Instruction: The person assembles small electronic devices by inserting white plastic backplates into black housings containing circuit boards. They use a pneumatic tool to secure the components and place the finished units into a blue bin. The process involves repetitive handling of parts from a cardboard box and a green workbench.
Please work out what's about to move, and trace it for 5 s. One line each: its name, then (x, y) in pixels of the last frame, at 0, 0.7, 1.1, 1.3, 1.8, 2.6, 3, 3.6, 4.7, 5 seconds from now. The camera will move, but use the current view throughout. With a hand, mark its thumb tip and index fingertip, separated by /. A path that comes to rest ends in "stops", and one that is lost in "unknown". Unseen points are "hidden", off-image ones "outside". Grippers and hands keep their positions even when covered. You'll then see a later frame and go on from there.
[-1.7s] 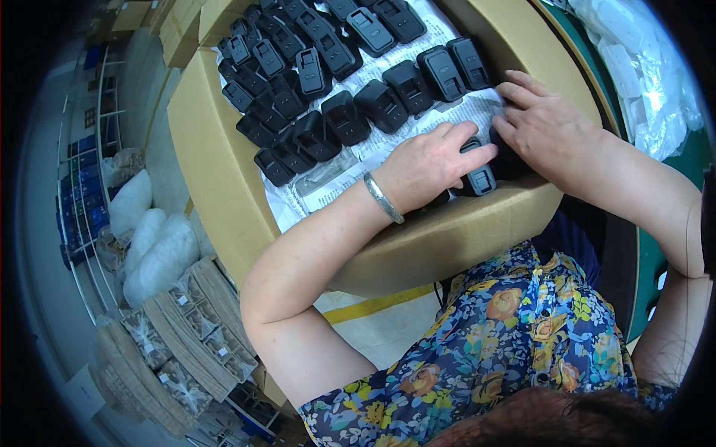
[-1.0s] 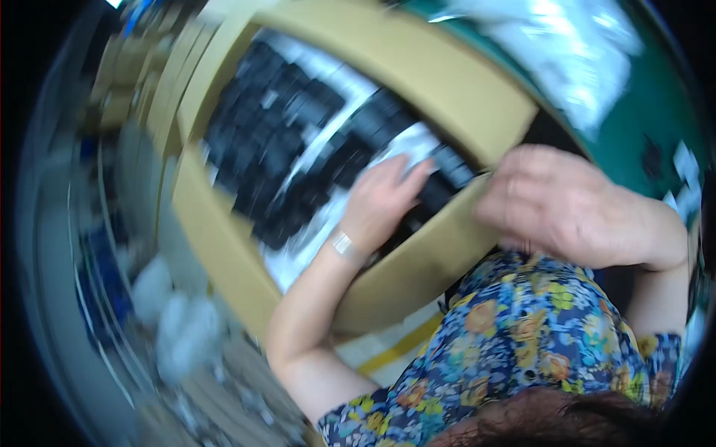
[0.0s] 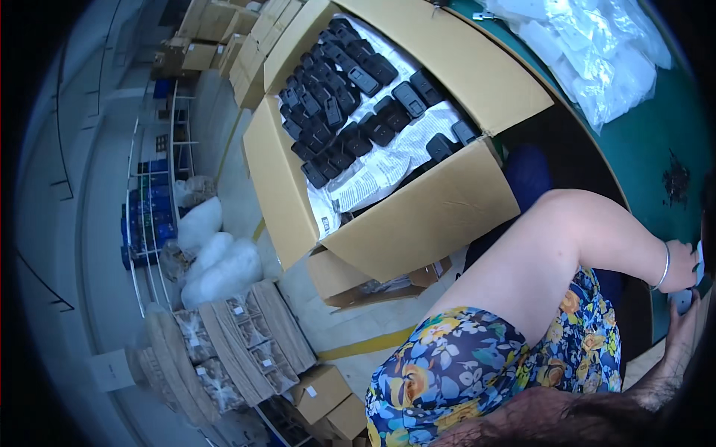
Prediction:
black assembled device: (698, 263) (380, 156) (404, 178) (408, 185) (469, 151) stops
black assembled device: (639, 229) (429, 129) (457, 168) (459, 168) (495, 135) stops
black assembled device: hidden hidden hidden hidden hidden hidden (695, 173) (388, 185) hidden hidden
black assembled device: hidden hidden hidden hidden hidden hidden (698, 225) (420, 166) hidden hidden
left hand: (677, 286)/(681, 276) (387, 163)/(388, 139) (417, 200)/(409, 181) (414, 202)/(411, 176) (413, 186)/(415, 153) unknown

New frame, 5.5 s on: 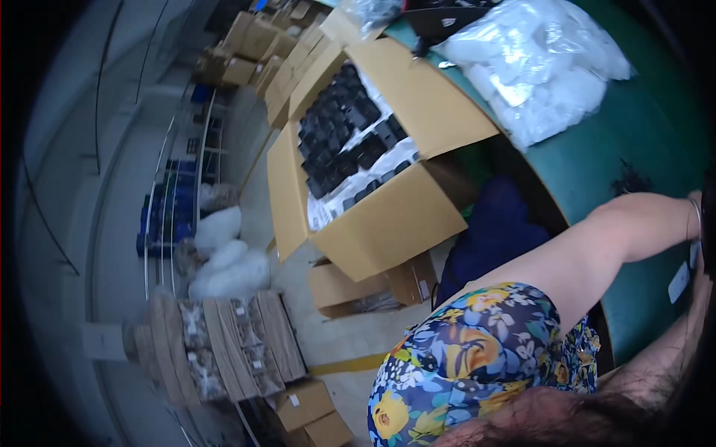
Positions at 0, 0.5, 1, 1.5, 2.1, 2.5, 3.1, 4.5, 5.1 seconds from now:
black assembled device: (646, 174) (508, 134) (334, 177) (313, 202) (331, 210) hidden hidden hidden hidden
black assembled device: (636, 203) (496, 158) (375, 142) (362, 161) (369, 145) (408, 146) (395, 153) hidden (413, 144)
left hand: (699, 237)/(705, 221) (523, 156)/(521, 111) (338, 182)/(342, 168) (329, 215)/(327, 201) (340, 228)/(344, 216) (347, 200)/(347, 187) (377, 177)/(377, 166) (421, 160)/(413, 139) (418, 164)/(413, 134)

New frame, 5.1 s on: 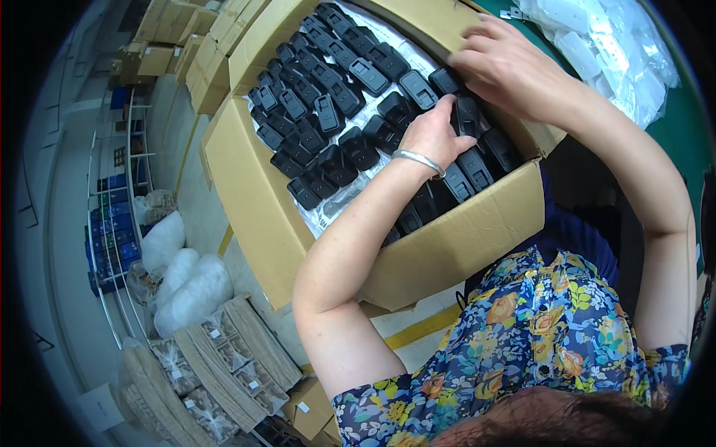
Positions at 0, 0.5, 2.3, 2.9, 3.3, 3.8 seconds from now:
black assembled device: (465, 116) (446, 116) hidden hidden hidden hidden
left hand: (469, 146)/(452, 100) (446, 138)/(430, 94) (625, 257)/(623, 250) (604, 213)/(617, 202) (677, 246)/(683, 241) unknown
right hand: (480, 87)/(461, 63) (577, 249)/(579, 239) (629, 268)/(650, 260) (647, 366)/(656, 366) unknown

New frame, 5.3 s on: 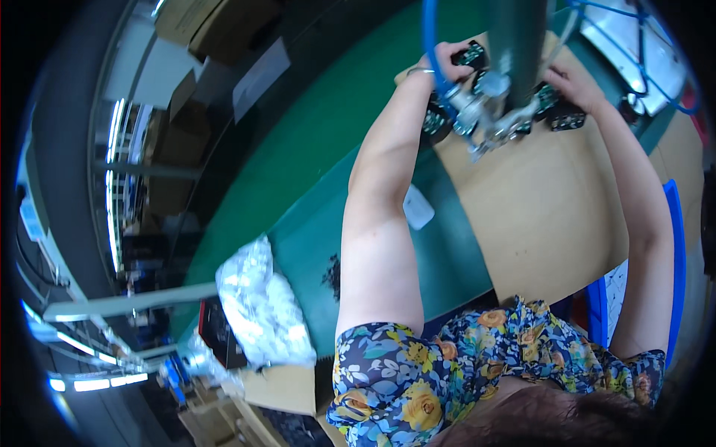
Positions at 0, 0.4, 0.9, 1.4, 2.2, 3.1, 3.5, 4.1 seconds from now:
flat cardboard sheet: (537, 190) (537, 190) (537, 190) (540, 181) (542, 206) (549, 206) (563, 203) (598, 213)
white plastic backplate: (416, 208) (416, 208) (384, 226) (355, 250) stops
black housing with circuit board: (566, 118) (566, 118) (566, 118) (566, 118) (566, 118) (509, 140) (484, 149) (525, 132)
black housing with circuit board: hidden (420, 152) (420, 152) (420, 152) (420, 152) (430, 224) (408, 244) (399, 253)
black housing with circuit board: (489, 76) (489, 76) (489, 76) (489, 76) (489, 76) (456, 208) (430, 227) (419, 228)
black housing with circuit board: (469, 56) (425, 105) (435, 108) (435, 108) (435, 108) (425, 200) (405, 214) (396, 212)
black housing with circuit board: (516, 93) (516, 93) (516, 93) (516, 93) (516, 93) (467, 171) (441, 191) (435, 194)
black housing with circuit board: (545, 98) (521, 113) (539, 135) (539, 135) (539, 135) (483, 140) (473, 133) (486, 178)
black housing with circuit board: hidden hidden hidden hidden (470, 142) (470, 142) (412, 175) (402, 171)
black housing with circuit board: hidden hidden hidden hidden (501, 139) (501, 139) (434, 162) (425, 153)
left hand: (473, 70)/(466, 49) (433, 105)/(421, 82) (427, 262)/(402, 227) (475, 202)/(465, 169) (498, 251)/(504, 226) (527, 158)/(521, 139) (510, 168)/(501, 149) (528, 189)/(525, 169)
right hand: (544, 74)/(535, 57) (531, 70)/(525, 55) (656, 218)/(661, 201) (600, 240)/(591, 226) (613, 247)/(606, 233) (626, 254)/(621, 242) (645, 251)/(638, 238) (674, 263)/(664, 249)

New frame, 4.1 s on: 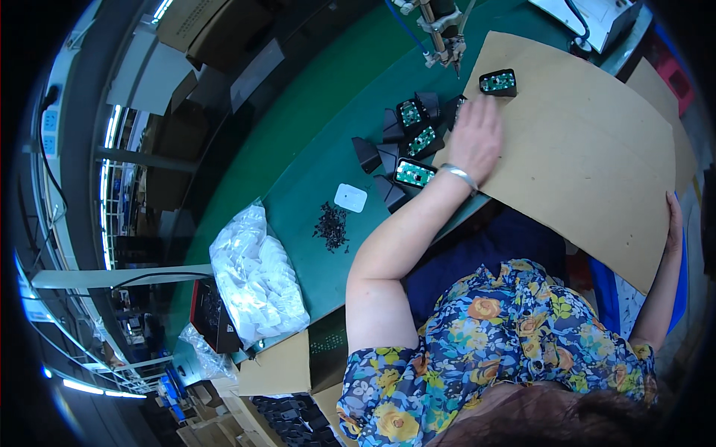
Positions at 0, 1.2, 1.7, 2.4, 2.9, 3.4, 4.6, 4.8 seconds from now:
flat cardboard sheet: (576, 151) (702, 188) hidden hidden hidden hidden hidden hidden
white plastic backplate: hidden hidden hidden hidden hidden hidden (601, 216) (589, 208)
black housing with circuit board: (498, 83) (498, 83) (498, 83) (498, 83) (550, 156) (583, 231) (569, 204) (544, 200)
black housing with circuit board: (456, 110) hidden hidden (458, 88) stops
left hand: (502, 130)/(495, 112) (501, 111)/(497, 91) (557, 182)/(556, 155) (530, 205)/(530, 185) (498, 199)/(520, 212) (570, 219)/(578, 221) (548, 196)/(568, 195) (532, 203)/(542, 189)
right hand: (667, 192)/(654, 183) (695, 260)/(694, 252) unknown

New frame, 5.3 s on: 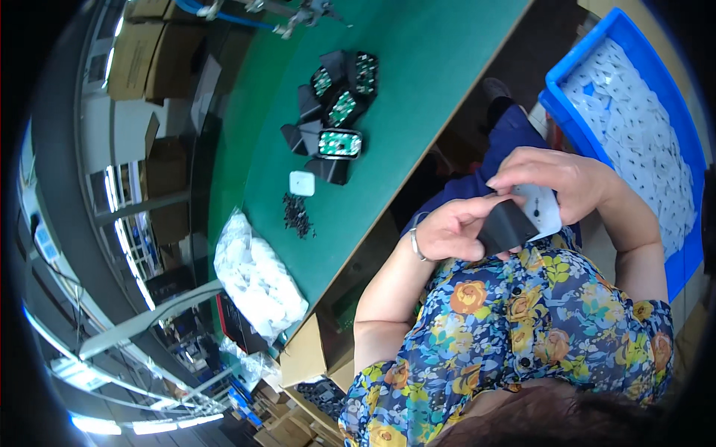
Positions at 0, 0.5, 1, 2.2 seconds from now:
white plastic backplate: (538, 210) (530, 141) (498, 149) hidden
black housing with circuit board: (507, 227) (518, 183) (513, 188) (497, 165)
left hand: (476, 255)/(520, 201) (500, 199)/(518, 153) (503, 201)/(517, 169) (498, 191)/(477, 141)
right hand: (526, 223)/(498, 186) (558, 170)/(547, 101) (541, 97)/(503, 101) (539, 116)/(480, 114)

